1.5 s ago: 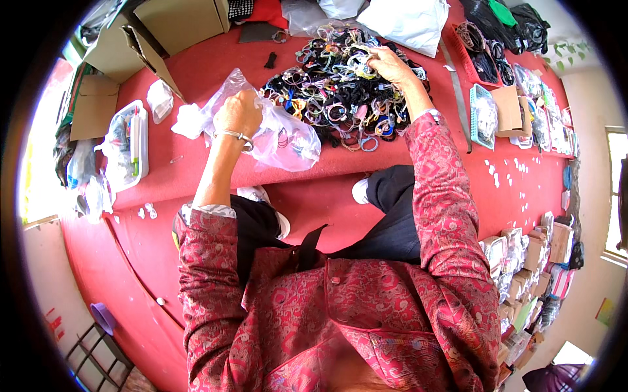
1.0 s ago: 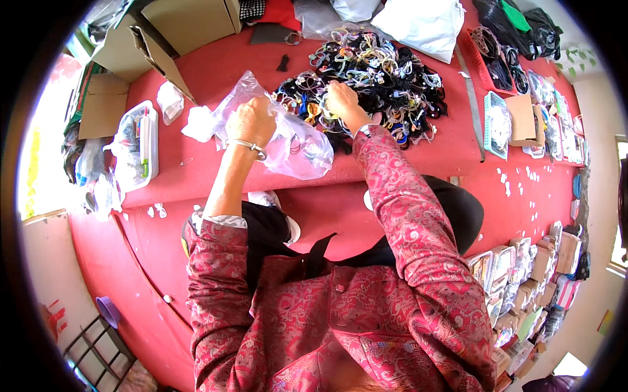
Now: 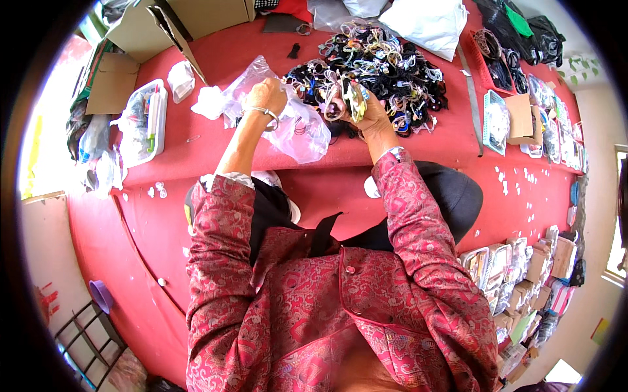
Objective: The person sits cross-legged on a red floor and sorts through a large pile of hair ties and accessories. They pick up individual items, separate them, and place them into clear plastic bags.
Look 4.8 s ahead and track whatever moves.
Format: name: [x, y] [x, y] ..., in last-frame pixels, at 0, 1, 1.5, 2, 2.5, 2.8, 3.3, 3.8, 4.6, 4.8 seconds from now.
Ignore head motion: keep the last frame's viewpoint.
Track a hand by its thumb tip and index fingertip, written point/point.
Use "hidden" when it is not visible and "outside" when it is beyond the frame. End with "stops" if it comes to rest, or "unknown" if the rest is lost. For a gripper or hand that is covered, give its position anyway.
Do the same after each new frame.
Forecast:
bunch of yellow and multicolored hair ties: [351, 101] [396, 78] [384, 85] [379, 98] [338, 116] [349, 116] [374, 114] [380, 95] [368, 92] [384, 82]
right hand: [360, 78]/[342, 84] [407, 60]/[379, 60] [387, 80]/[378, 64] [376, 88]/[367, 84] [343, 113]/[342, 109] [352, 109]/[351, 106] [382, 106]/[386, 104] [384, 91]/[380, 90] [371, 89]/[369, 88] [388, 79]/[384, 78]

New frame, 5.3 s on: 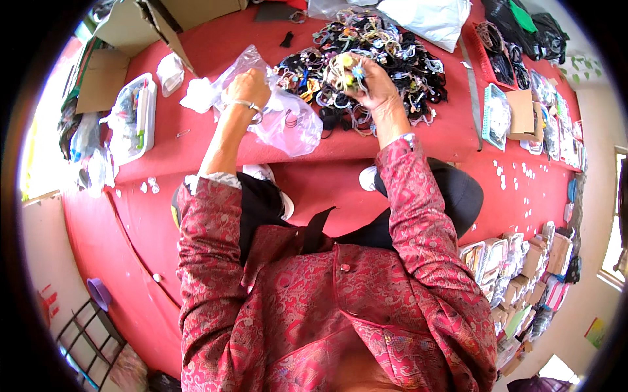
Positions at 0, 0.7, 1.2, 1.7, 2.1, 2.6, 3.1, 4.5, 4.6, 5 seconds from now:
translucent pinkish plastic bag: [287, 122] [275, 120] [283, 113] [278, 117] stops
bunch of yellow and multicolored hair ties: [346, 73] [272, 111] hidden hidden hidden hidden hidden hidden hidden hidden
bunch of pale blue and white hair ties: hidden hidden hidden hidden hidden [391, 107] [388, 106] [380, 141] [377, 139] [382, 115]
left hand: [258, 84]/[255, 82] [245, 90]/[243, 87] [252, 92]/[236, 91] [254, 90]/[239, 62] [324, 192]/[322, 188] [327, 169]/[325, 167] [324, 162]/[323, 161] [322, 164]/[320, 158] stops
right hand: [353, 61]/[336, 60] [293, 116]/[294, 117] [322, 120]/[324, 117] [410, 85]/[408, 88] [382, 134]/[381, 131] [396, 104]/[393, 102] [397, 104]/[396, 105] [381, 141]/[378, 143] [381, 136]/[379, 137] [385, 116]/[387, 113]

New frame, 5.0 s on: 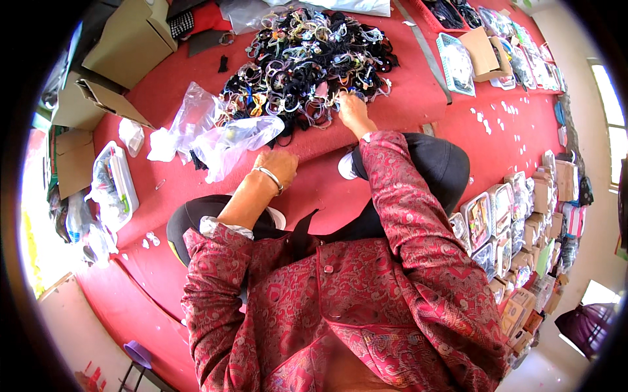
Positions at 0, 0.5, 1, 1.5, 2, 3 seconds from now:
bunch of pale blue and white hair ties: [339, 103] [364, 71] [300, 97] [293, 81] [327, 132] [339, 85]
left hand: [291, 174]/[287, 167] [292, 160]/[289, 154] [287, 101]/[297, 101] [275, 95]/[278, 93] [259, 100]/[263, 94] [263, 101]/[268, 97]
right hand: [342, 102]/[344, 99] [360, 63]/[359, 65] [298, 98]/[300, 99] [297, 76]/[298, 78] [324, 131]/[329, 123] [339, 83]/[335, 79]

